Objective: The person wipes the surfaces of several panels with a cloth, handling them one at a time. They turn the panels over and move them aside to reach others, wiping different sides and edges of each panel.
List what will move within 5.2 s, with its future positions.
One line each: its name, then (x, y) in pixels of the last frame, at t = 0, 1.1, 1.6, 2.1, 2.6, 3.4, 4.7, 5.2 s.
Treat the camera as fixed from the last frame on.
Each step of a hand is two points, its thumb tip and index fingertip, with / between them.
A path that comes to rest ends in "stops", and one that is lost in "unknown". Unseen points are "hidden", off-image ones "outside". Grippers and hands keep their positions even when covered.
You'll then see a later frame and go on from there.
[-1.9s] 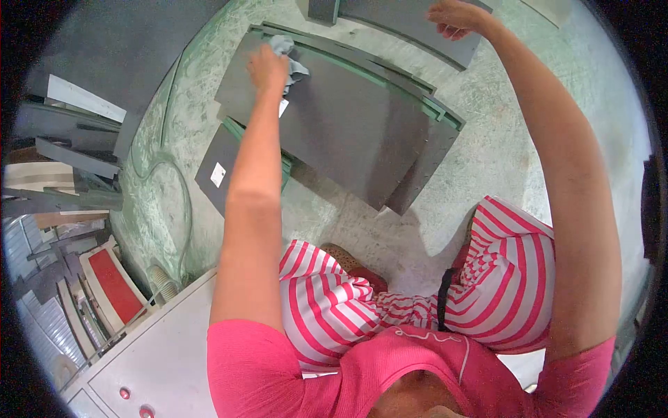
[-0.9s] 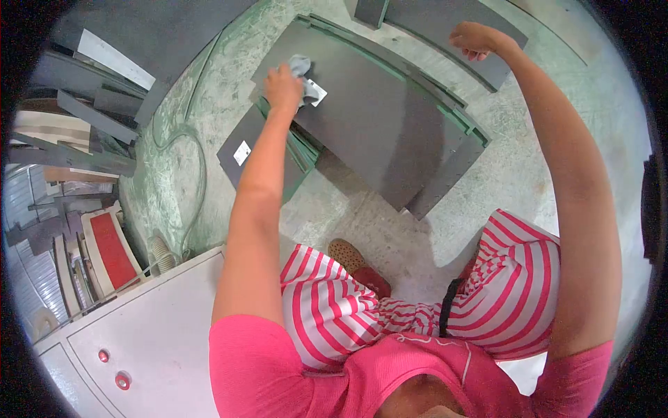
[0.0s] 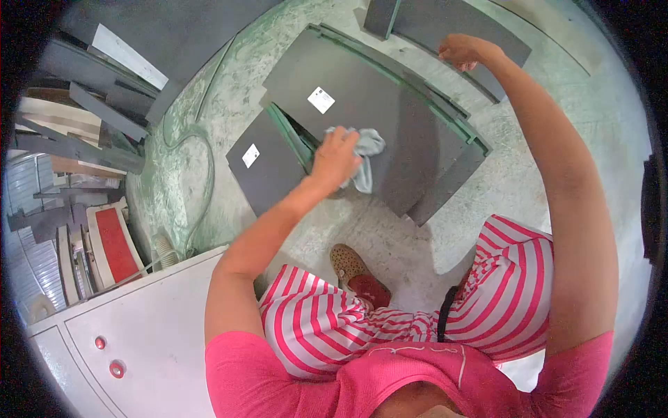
light blue-grey cloth: (361, 154) (352, 161) (346, 158) (330, 155) (277, 183) (257, 208) (329, 68) (287, 29)
dark grey panel with white label: (362, 118) (369, 117) (366, 117) (340, 146) (287, 169) (271, 179) (188, 195) (188, 195)
left hand: (358, 158)/(356, 138) (338, 152)/(345, 150) (331, 146)/(339, 146) (311, 139)/(321, 141) (262, 173)/(271, 170) (246, 201)/(252, 201) (325, 86)/(310, 60) (291, 46)/(273, 29)
right hand: (444, 57)/(455, 60) (420, 95)/(420, 86) (420, 92)/(419, 83) (408, 96)/(408, 86) (355, 130)/(360, 118) (308, 162)/(309, 149) (543, 61)/(548, 68) (524, 19)/(528, 27)

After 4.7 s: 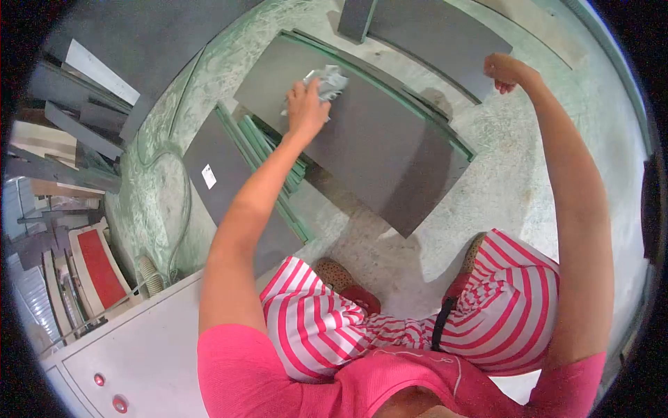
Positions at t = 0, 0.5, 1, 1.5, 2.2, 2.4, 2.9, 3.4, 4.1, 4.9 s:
light blue-grey cloth: (325, 86) (290, 51) (423, 152) (308, 80) (295, 62) (379, 138) (262, 78) (360, 164) (351, 82) (357, 112)
left hand: (321, 101)/(309, 79) (293, 66)/(278, 50) (407, 165)/(421, 142) (309, 99)/(298, 80) (294, 79)/(287, 60) (368, 149)/(385, 136) (267, 95)/(256, 77) (345, 176)/(364, 163) (348, 90)/(352, 74) (348, 131)/(353, 106)
right hand: (490, 71)/(494, 77) (476, 43)/(479, 48) (472, 53)/(478, 61) (471, 56)/(472, 57) (444, 61)/(445, 60) (451, 62)/(454, 64) (421, 56)/(424, 56) (439, 56)/(441, 58) (440, 63)/(443, 65) (454, 66)/(456, 66)

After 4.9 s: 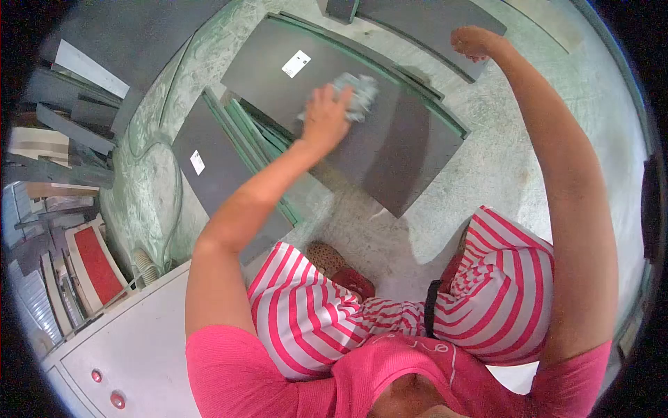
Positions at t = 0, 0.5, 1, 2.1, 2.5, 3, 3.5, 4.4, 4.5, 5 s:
light blue-grey cloth: (353, 96) (336, 162) (335, 148) (305, 150) (303, 163) (291, 156) (224, 209) (230, 224) (219, 221) (388, 114)
dark grey panel with white label: (353, 117) (353, 117) (345, 110) (330, 127) (332, 129) (315, 126) (244, 172) (245, 178) (245, 182) (224, 157)
left hand: (344, 118)/(349, 90) (325, 155)/(334, 154) (322, 142)/(332, 143) (287, 139)/(301, 141) (289, 150)/(303, 151) (274, 150)/(286, 151) (203, 208)/(215, 201) (219, 214)/(226, 216) (209, 214)/(209, 215) (383, 118)/(369, 78)
right hand: (460, 48)/(463, 48) (400, 74)/(413, 74) (398, 85)/(405, 78) (369, 72)/(395, 82) (367, 84)/(388, 95) (358, 83)/(380, 94) (261, 139)/(294, 133) (276, 153)/(293, 150) (276, 153)/(293, 149) outside

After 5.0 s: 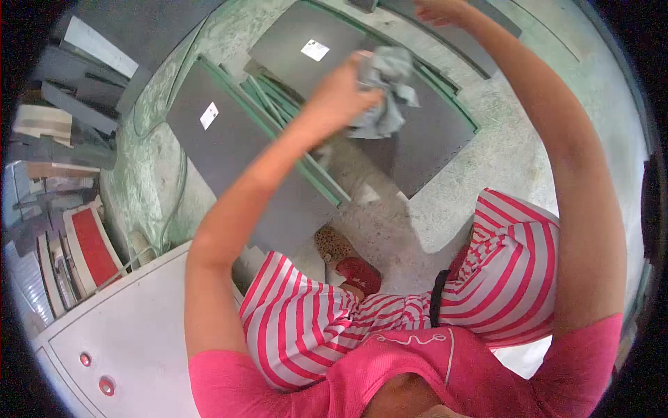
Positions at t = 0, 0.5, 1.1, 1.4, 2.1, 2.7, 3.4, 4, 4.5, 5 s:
light blue-grey cloth: (383, 92) (337, 55) (345, 44) (289, 48) (276, 49) (371, 71) (343, 127) (339, 124) (343, 110) (282, 134)
dark grey panel with white label: (365, 104) (365, 104) (365, 104) (365, 104) (365, 104) (365, 104) (365, 93) (365, 94) (375, 92) (310, 99)
left hand: (379, 93)/(368, 65) (329, 71)/(335, 55) (334, 57)/(345, 41) (290, 59)/(284, 46) (277, 58)/(270, 45) (371, 86)/(375, 68) (338, 116)/(342, 116) (333, 109)/(338, 112) (336, 97)/(339, 98) (268, 122)/(273, 120)
right hand: outside/(414, 1) (484, 18)/(483, 24) (459, 25)/(461, 31) (452, 30)/(452, 33) (440, 28)/(442, 32) (432, 51)/(435, 52) (411, 78)/(417, 82) (396, 67)/(412, 84) (402, 50)/(421, 70) (355, 38)/(377, 54)

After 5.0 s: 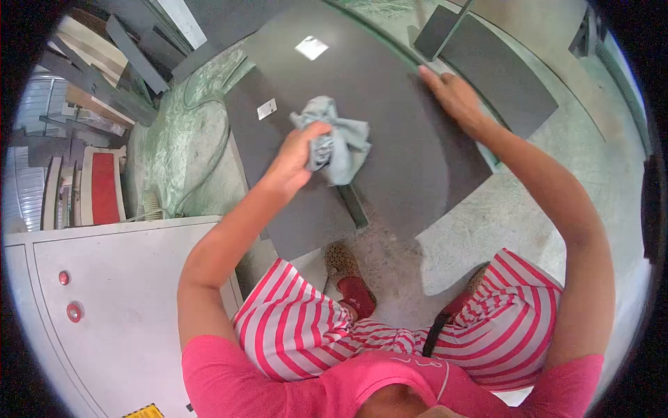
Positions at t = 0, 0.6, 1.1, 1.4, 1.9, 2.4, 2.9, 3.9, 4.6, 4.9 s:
light blue-grey cloth: (336, 140) (264, 204) (242, 185) (307, 104) (465, 141) (384, 127) (349, 88) (402, 139) (403, 134) (397, 137)
dark grey panel with white label: (371, 115) (308, 176) (309, 173) (291, 152) stops
left hand: (326, 125)/(331, 125) (255, 190)/(262, 191) (235, 177)/(240, 175) (292, 89)/(299, 88) (461, 149)/(471, 138) (398, 122)/(388, 109) (355, 81)/(349, 73) (398, 121)/(402, 130) (396, 116)/(404, 123) (386, 118)/(395, 128)
right hand: (424, 70)/(438, 90) (336, 138)/(359, 148) (341, 144)/(356, 149) (385, 123)/(392, 113) (564, 104)/(563, 110) (525, 90)/(525, 96) (510, 94)/(510, 100) (455, 117)/(460, 110) (446, 107)/(460, 108) (448, 102)/(466, 114)

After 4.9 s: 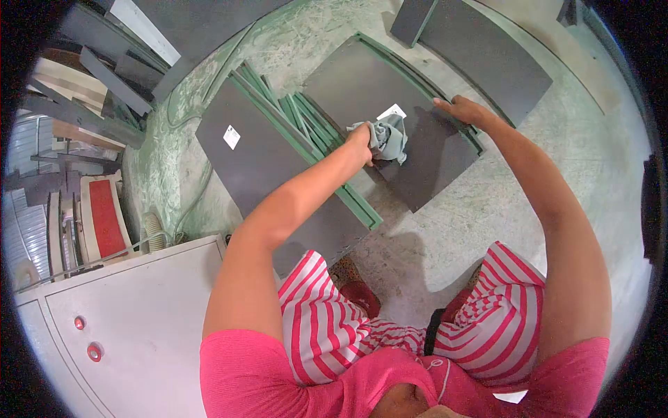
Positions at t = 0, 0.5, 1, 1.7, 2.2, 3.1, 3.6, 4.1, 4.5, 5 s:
light blue-grey cloth: (386, 139) (387, 127) (374, 112) (253, 205) (231, 206) (410, 112) (376, 100) (368, 72) (426, 129) (226, 86)
shorter dark grey panel with white label: (395, 118) (407, 111) (408, 103) (291, 166) (287, 169) (277, 171) stops
left hand: (372, 122)/(383, 129) (372, 113)/(386, 115) (358, 92)/(371, 96) (237, 194)/(249, 192) (217, 191)/(226, 189) (410, 103)/(402, 91) (377, 96)/(375, 81) (366, 74)/(363, 64) (435, 110)/(432, 101) (211, 78)/(230, 70)
right hand: (435, 100)/(456, 106) (455, 69)/(458, 85) (453, 62)/(462, 83) (320, 116)/(343, 132) (315, 136)/(332, 140) (511, 73)/(513, 74) (506, 91)/(506, 94) (503, 91)/(502, 97) (499, 87)/(501, 96) (419, 75)/(421, 79)

